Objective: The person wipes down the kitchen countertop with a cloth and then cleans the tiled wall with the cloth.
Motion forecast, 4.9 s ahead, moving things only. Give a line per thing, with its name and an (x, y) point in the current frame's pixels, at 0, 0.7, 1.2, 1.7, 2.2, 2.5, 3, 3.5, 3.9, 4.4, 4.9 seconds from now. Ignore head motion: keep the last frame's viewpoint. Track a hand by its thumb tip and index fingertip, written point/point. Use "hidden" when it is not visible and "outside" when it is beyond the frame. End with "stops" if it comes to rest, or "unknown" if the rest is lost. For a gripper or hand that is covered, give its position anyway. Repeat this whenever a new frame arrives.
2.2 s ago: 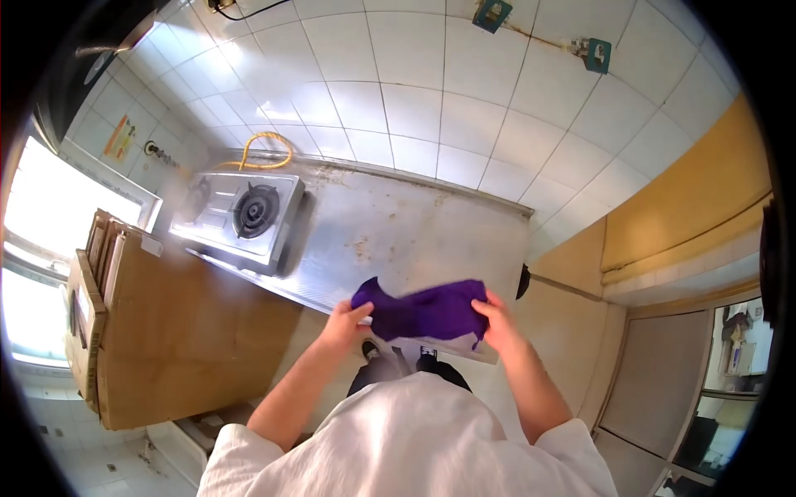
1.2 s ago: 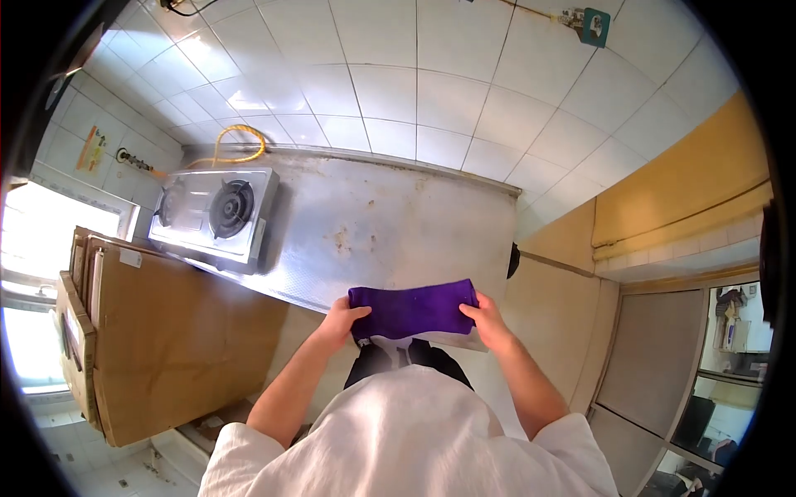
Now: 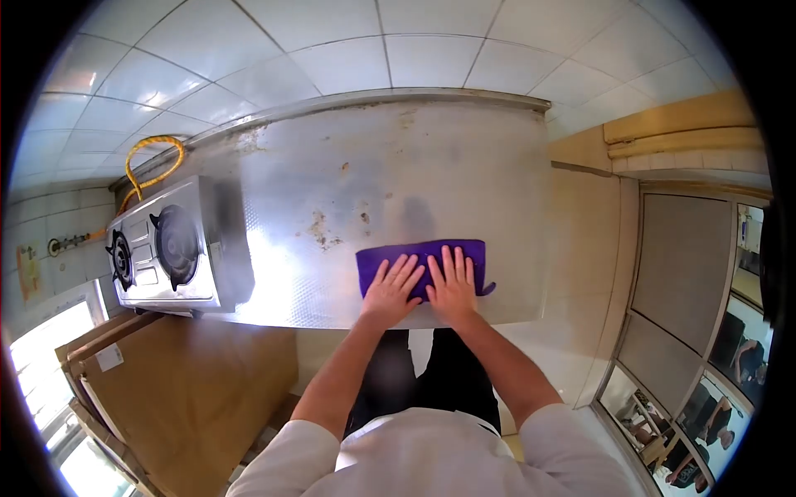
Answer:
purple cleaning cloth: (422, 266) (350, 292) (477, 228) (505, 123) (515, 187) (456, 291) (379, 232) (406, 172) (437, 258) (292, 231) (403, 221)
left hand: (420, 301)/(420, 266) (357, 326)/(339, 295) (473, 260)/(474, 225) (512, 142)/(505, 112) (516, 208)/(518, 178) (451, 324)/(455, 292) (381, 272)/(373, 233) (412, 200)/(395, 161) (436, 288)/(434, 254) (296, 258)/(279, 232) (420, 244)/(397, 212)
right hand: (430, 287)/(432, 257) (357, 316)/(350, 288) (487, 249)/(489, 222) (518, 133)/(515, 110) (523, 203)/(531, 176) (458, 316)/(466, 288) (384, 258)/(383, 226) (417, 187)/(416, 159) (440, 276)/(447, 246) (292, 249)/(286, 219) (424, 240)/(419, 210)

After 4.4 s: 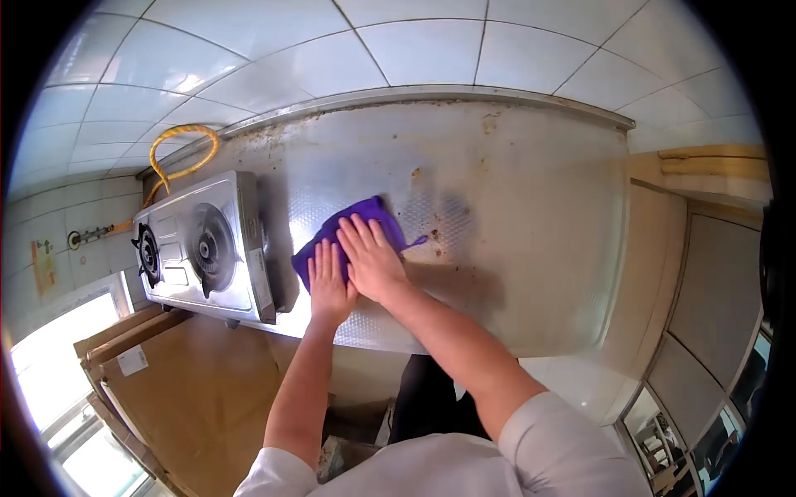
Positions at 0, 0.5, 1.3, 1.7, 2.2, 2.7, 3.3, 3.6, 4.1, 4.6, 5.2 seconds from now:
purple cleaning cloth: (348, 244) (479, 242) (380, 244) (391, 281) (368, 236) (387, 301) (412, 179) (427, 247) (535, 272) (599, 143) (604, 177)
left hand: (351, 274)/(332, 243) (495, 270)/(472, 231) (388, 268)/(378, 230) (403, 304)/(388, 269) (385, 248)/(366, 213) (400, 331)/(389, 295) (435, 197)/(421, 157) (445, 269)/(433, 229) (545, 304)/(548, 270) (613, 169)/(612, 136) (627, 224)/(632, 186)
right hand: (348, 265)/(342, 230) (501, 266)/(499, 232) (382, 242)/(382, 231) (396, 284)/(395, 273) (370, 226)/(367, 214) (401, 309)/(394, 294) (430, 172)/(428, 162) (443, 251)/(442, 234) (556, 281)/(559, 268) (622, 149)/(624, 135) (623, 166)/(630, 170)

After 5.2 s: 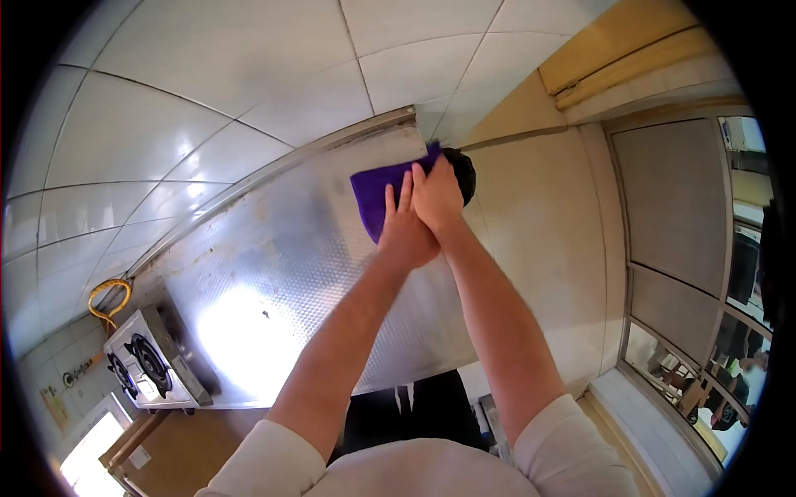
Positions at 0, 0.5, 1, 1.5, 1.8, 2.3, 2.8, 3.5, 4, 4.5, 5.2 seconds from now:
purple cleaning cloth: (393, 193) (448, 338) (401, 213) (398, 165) (442, 282) (446, 349) (290, 385) (228, 392) (244, 374) (233, 384) (195, 330)
left hand: (444, 227)/(435, 183) (477, 380)/(476, 346) (444, 247)/(446, 210) (444, 211)/(436, 159) (485, 333)/(482, 284) (459, 395)/(473, 368) (297, 417)/(308, 404) (257, 409)/(238, 383) (269, 402)/(248, 376) (235, 420)/(232, 413) (212, 403)/(224, 402)
right hand: (415, 167)/(436, 161) (472, 331)/(485, 320) (431, 185)/(438, 186) (431, 152)/(431, 155) (477, 281)/(468, 273) (470, 363)/(471, 352) (311, 396)/(315, 385) (245, 410)/(246, 402) (242, 383)/(237, 375) (235, 407)/(223, 402) (193, 343)/(178, 333)

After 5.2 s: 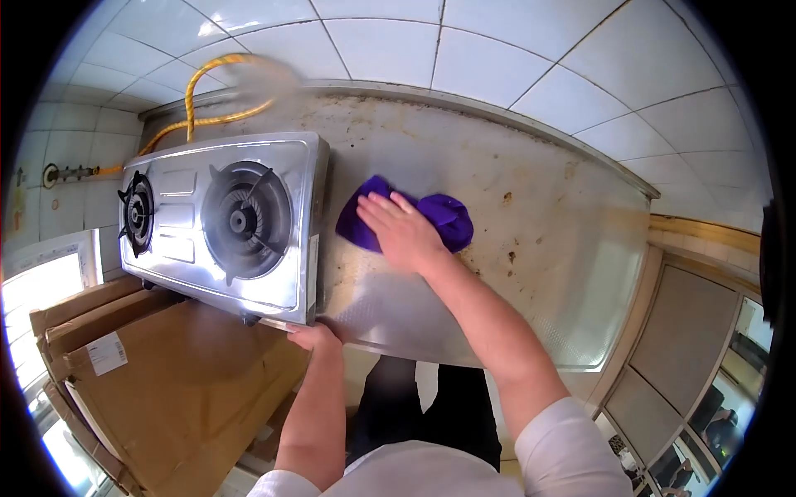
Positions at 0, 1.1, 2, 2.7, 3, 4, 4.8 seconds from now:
purple cleaning cloth: (408, 220) (438, 161) (441, 213) (453, 221) (378, 300) (457, 180) (647, 223)
left hand: (287, 322)/(297, 325) (297, 318)/(298, 322) (302, 313)/(302, 319) (393, 334)/(374, 307) (358, 330)/(344, 307) (456, 200)/(439, 158) (652, 240)/(656, 212)
right hand: (382, 233)/(363, 206) (401, 176)/(398, 145) (404, 236)/(407, 199) (413, 226)/(417, 191) (344, 332)/(326, 305) (419, 197)/(416, 163) (631, 228)/(644, 204)

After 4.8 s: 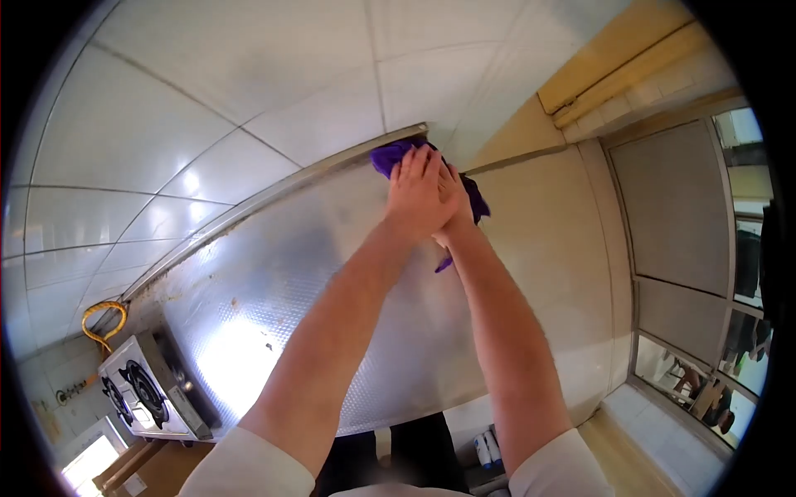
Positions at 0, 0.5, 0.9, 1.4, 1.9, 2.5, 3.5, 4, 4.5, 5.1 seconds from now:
purple cleaning cloth: (429, 180) (450, 229) (413, 379) (238, 420) (281, 428) (472, 374) (438, 395) (275, 427) (227, 433) (249, 430)
left hand: (453, 195)/(434, 151) (480, 290)/(482, 245) (420, 428)/(415, 390) (238, 441)/(214, 423) (271, 473)/(263, 453) (414, 450)/(427, 430) (405, 434)/(421, 419) (264, 457)/(263, 442) (217, 455)/(211, 446) (246, 432)/(256, 427)
right hand: (411, 204)/(408, 160) (444, 275)/(454, 238) (397, 393)/(400, 369) (234, 442)/(217, 426) (283, 449)/(265, 433) (461, 388)/(490, 371) (422, 405)/(414, 391) (270, 434)/(271, 426) (212, 437)/(217, 429) (249, 441)/(255, 427)

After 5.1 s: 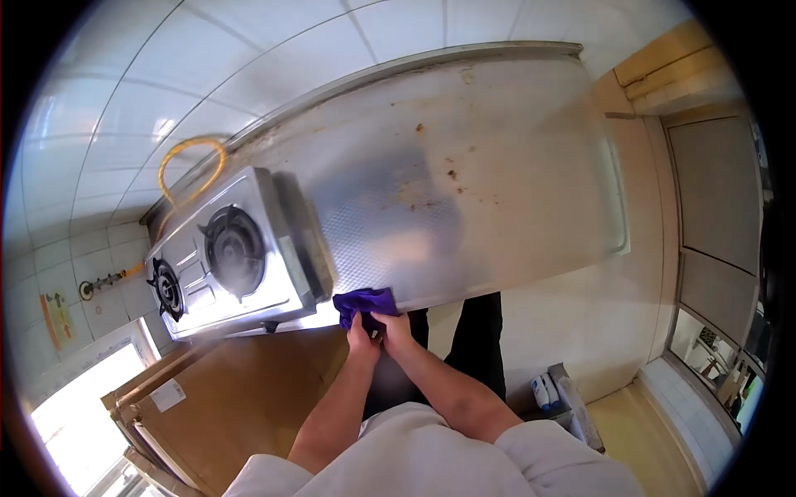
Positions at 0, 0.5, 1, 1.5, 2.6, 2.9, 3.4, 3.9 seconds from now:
purple cleaning cloth: (366, 304) (561, 257) (615, 241) (496, 269) (269, 332) (275, 330) (384, 301) (564, 259)
left hand: (357, 311)/(366, 308) (557, 261)/(556, 261) (611, 242)/(603, 250) (479, 276)/(481, 279) (256, 330)/(261, 321) (265, 328)/(269, 319) (376, 306)/(379, 297) (558, 263)/(559, 260)
right hand: (373, 311)/(380, 297) (573, 263)/(572, 253) (618, 248)/(611, 244) (498, 278)/(490, 270) (264, 332)/(267, 322) (303, 349)/(308, 339) (418, 342)/(419, 336) (569, 277)/(560, 274)

